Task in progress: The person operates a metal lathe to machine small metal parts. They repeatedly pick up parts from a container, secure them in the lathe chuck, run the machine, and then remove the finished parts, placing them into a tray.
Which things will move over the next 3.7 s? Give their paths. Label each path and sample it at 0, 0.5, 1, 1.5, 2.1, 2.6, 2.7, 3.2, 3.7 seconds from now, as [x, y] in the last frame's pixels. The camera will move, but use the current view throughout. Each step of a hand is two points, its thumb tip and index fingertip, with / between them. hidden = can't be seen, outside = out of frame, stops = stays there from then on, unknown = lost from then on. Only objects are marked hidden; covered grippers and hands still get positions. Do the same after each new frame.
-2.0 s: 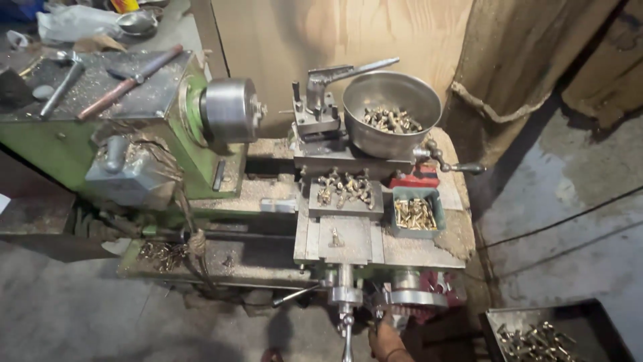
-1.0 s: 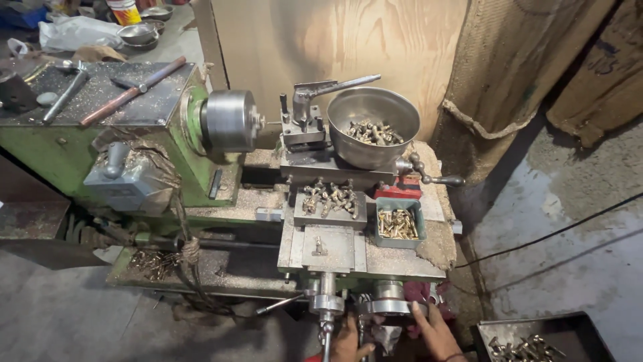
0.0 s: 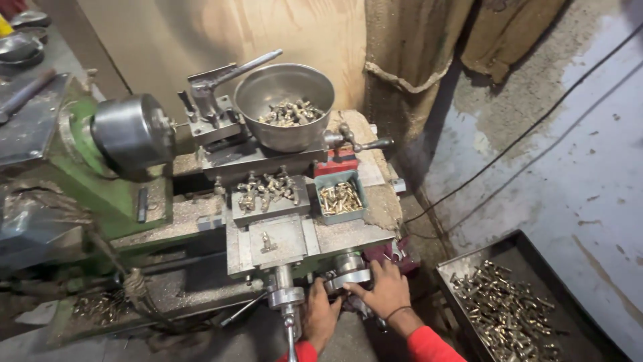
large carriage handwheel: [351, 279] [351, 280] [352, 279] [355, 279] [341, 280] [334, 282] [334, 282] [336, 283] [341, 280]
left hand: [342, 295]/[322, 280] [337, 292]/[324, 280] [328, 291]/[321, 276] [333, 293]/[325, 276] [328, 300]/[320, 281] [323, 308]/[309, 278] [323, 309]/[317, 288] [322, 312]/[320, 308] [318, 295]/[315, 290]
right hand: [345, 288]/[375, 264] [351, 286]/[371, 261] [355, 284]/[383, 262] [356, 286]/[382, 263] [354, 286]/[370, 265] [333, 294]/[352, 265] [341, 288]/[358, 260] [365, 279]/[379, 265] [357, 284]/[374, 269]

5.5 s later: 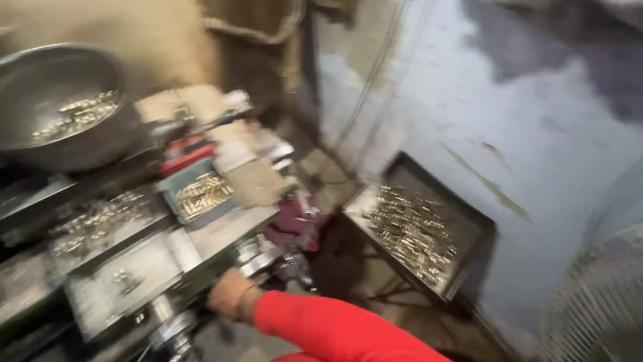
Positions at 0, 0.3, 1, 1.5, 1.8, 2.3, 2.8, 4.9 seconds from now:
large carriage handwheel: [263, 263] [263, 263] [263, 263] [263, 263] [263, 263] [269, 258] [277, 249] hidden
cross-slide crank handle: hidden hidden hidden outside outside [183, 352] [181, 347] hidden
brass tee fitting: [126, 282] [126, 282] [126, 282] [126, 282] [126, 282] [126, 282] [126, 282] [173, 243]
right hand: [225, 306]/[229, 305] [211, 304]/[217, 301] [225, 302]/[230, 301] [225, 295]/[222, 280] [261, 289]/[263, 250] [266, 304]/[269, 273] [259, 309]/[261, 289] [191, 236]/[185, 221]

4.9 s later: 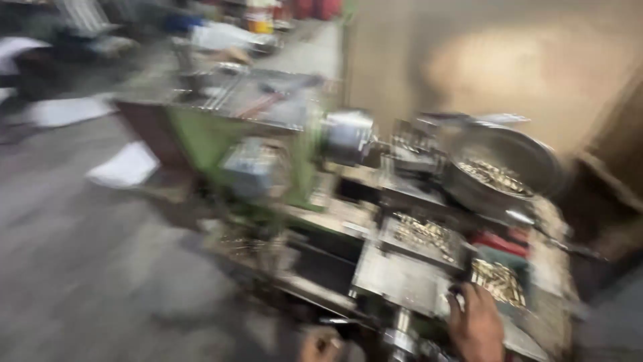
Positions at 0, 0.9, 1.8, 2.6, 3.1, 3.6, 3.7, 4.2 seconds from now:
brass tee fitting: [454, 296] [529, 361] [523, 347] [509, 336] [520, 340] hidden hidden hidden
left hand: [323, 346]/[324, 343] [482, 267]/[486, 266] [489, 265]/[488, 269] [500, 339]/[505, 294] [332, 320]/[328, 318] [342, 339]/[349, 311] stops
right hand: [451, 298]/[461, 286] outside/[523, 354] [506, 356]/[531, 342] [492, 341]/[523, 322] [510, 350]/[515, 342] outside outside outside

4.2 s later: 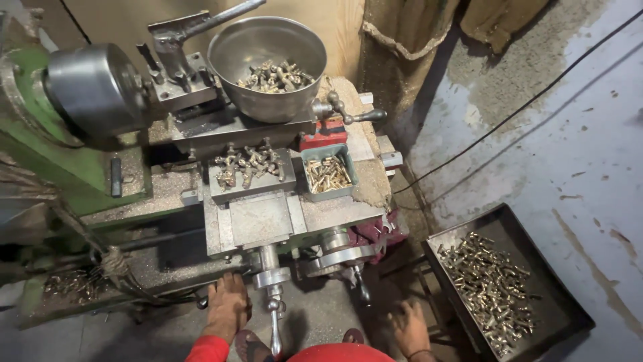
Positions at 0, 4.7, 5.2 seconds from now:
steel lathe chuck: [96, 89] [110, 87] [114, 95]
left hand: [244, 304]/[236, 277] [127, 64]/[78, 47] [127, 57]/[98, 57]

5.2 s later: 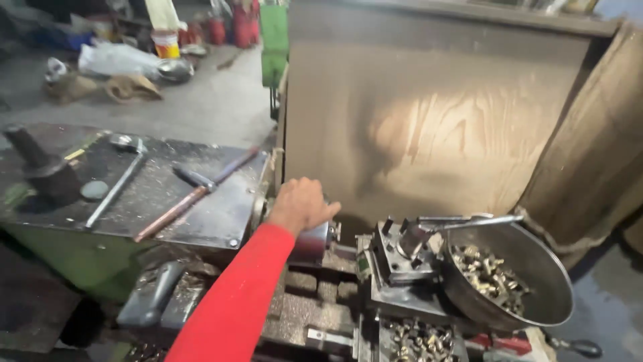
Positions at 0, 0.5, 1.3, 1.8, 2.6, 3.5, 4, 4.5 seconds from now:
T-handle chuck key: [208, 187] [208, 187] [207, 194] [303, 185] [321, 191] [294, 197] [303, 192] [303, 192]
steel lathe chuck: [307, 229] [306, 218] [306, 216] [301, 219] [301, 229] stops
brass tee fitting: [337, 232] [337, 232] [337, 232] [337, 232] [337, 232] [337, 232] [353, 230] hidden
left hand: [336, 206]/[310, 196] [334, 229]/[305, 190] [318, 249]/[309, 218] [320, 268]/[297, 218] [379, 241]/[339, 228] [310, 188]/[297, 177] [354, 249]/[344, 225] outside

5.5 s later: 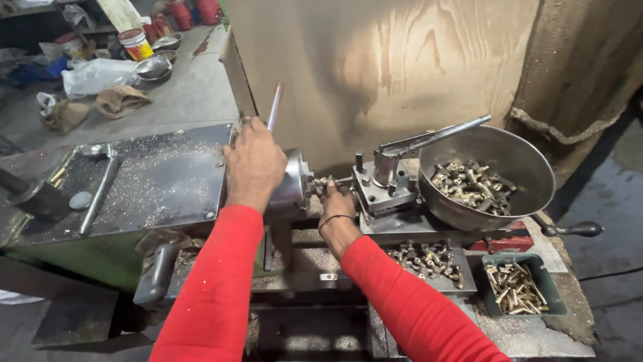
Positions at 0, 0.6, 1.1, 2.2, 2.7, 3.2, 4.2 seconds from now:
T-handle chuck key: [265, 139] [271, 150] [258, 153] [172, 179] [179, 199] stops
gray switch lever: [161, 271] hidden hidden hidden [177, 266] [158, 263] [158, 263]
left hand: [270, 144]/[258, 129] [239, 153]/[229, 146] [257, 170]/[249, 162] [171, 192]/[167, 176] [171, 256]/[152, 242] [261, 285]/[222, 258] outside
right hand: [333, 181]/[334, 181] [320, 178]/[317, 175] [298, 157]/[311, 117] unknown

